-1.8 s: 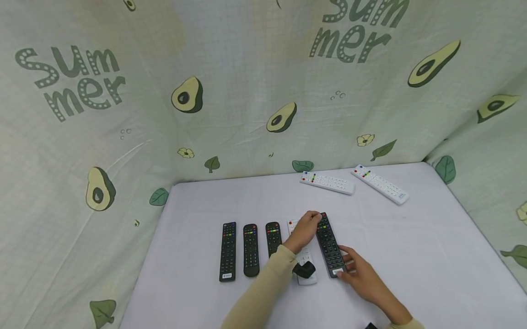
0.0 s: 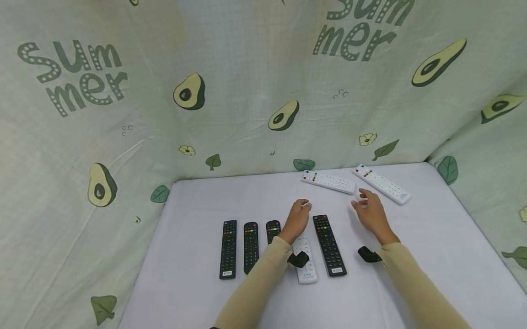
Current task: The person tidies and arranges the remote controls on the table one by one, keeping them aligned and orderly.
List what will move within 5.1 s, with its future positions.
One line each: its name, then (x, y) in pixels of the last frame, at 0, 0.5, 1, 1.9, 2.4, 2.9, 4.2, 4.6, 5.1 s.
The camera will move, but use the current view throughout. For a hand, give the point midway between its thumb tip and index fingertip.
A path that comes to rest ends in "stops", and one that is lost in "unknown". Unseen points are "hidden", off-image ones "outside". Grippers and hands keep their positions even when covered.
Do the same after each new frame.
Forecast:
white remote control: (329, 182) (329, 182) (329, 182) (327, 190) (326, 193) (328, 201) (352, 235) (355, 242) (355, 245)
left hand: (311, 203) (303, 194) (300, 187) (302, 186) (301, 190) (300, 196) (323, 210) (329, 210) (335, 209)
right hand: (362, 197) (359, 187) (358, 185) (355, 189) (355, 192) (360, 204) (379, 251) (377, 264) (374, 269)

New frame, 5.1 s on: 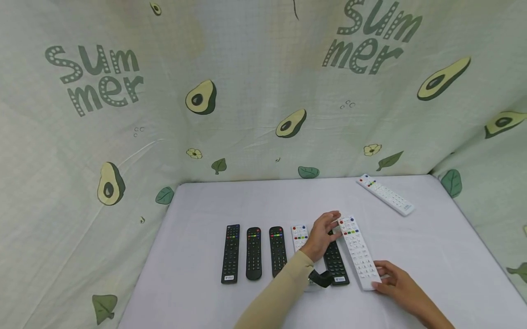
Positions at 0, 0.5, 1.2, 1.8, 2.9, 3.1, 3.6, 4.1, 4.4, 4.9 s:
white remote control: (385, 195) (385, 195) (385, 195) (385, 195) (378, 198) (376, 200) (368, 203) (360, 205) (358, 206) (357, 207)
left hand: (340, 216) (344, 218) (340, 217) (333, 212) (328, 199) (329, 198) (329, 199) (329, 200) stops
right hand: (377, 277) (377, 279) (383, 270) (416, 219) (411, 206) (408, 206) (398, 208) (391, 209) (387, 210) (385, 210)

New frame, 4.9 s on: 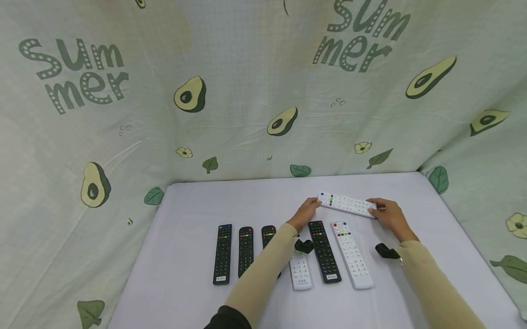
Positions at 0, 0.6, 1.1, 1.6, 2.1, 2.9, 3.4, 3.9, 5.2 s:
white remote control: (348, 205) (347, 205) (351, 217) (361, 232) (370, 243) (374, 252) (380, 256) stops
left hand: (322, 201) (320, 198) (322, 207) (331, 217) (342, 221) (348, 222) (357, 225) (366, 229) (324, 220)
right hand: (375, 208) (376, 207) (383, 222) (393, 241) (396, 260) (394, 275) (400, 279) unknown

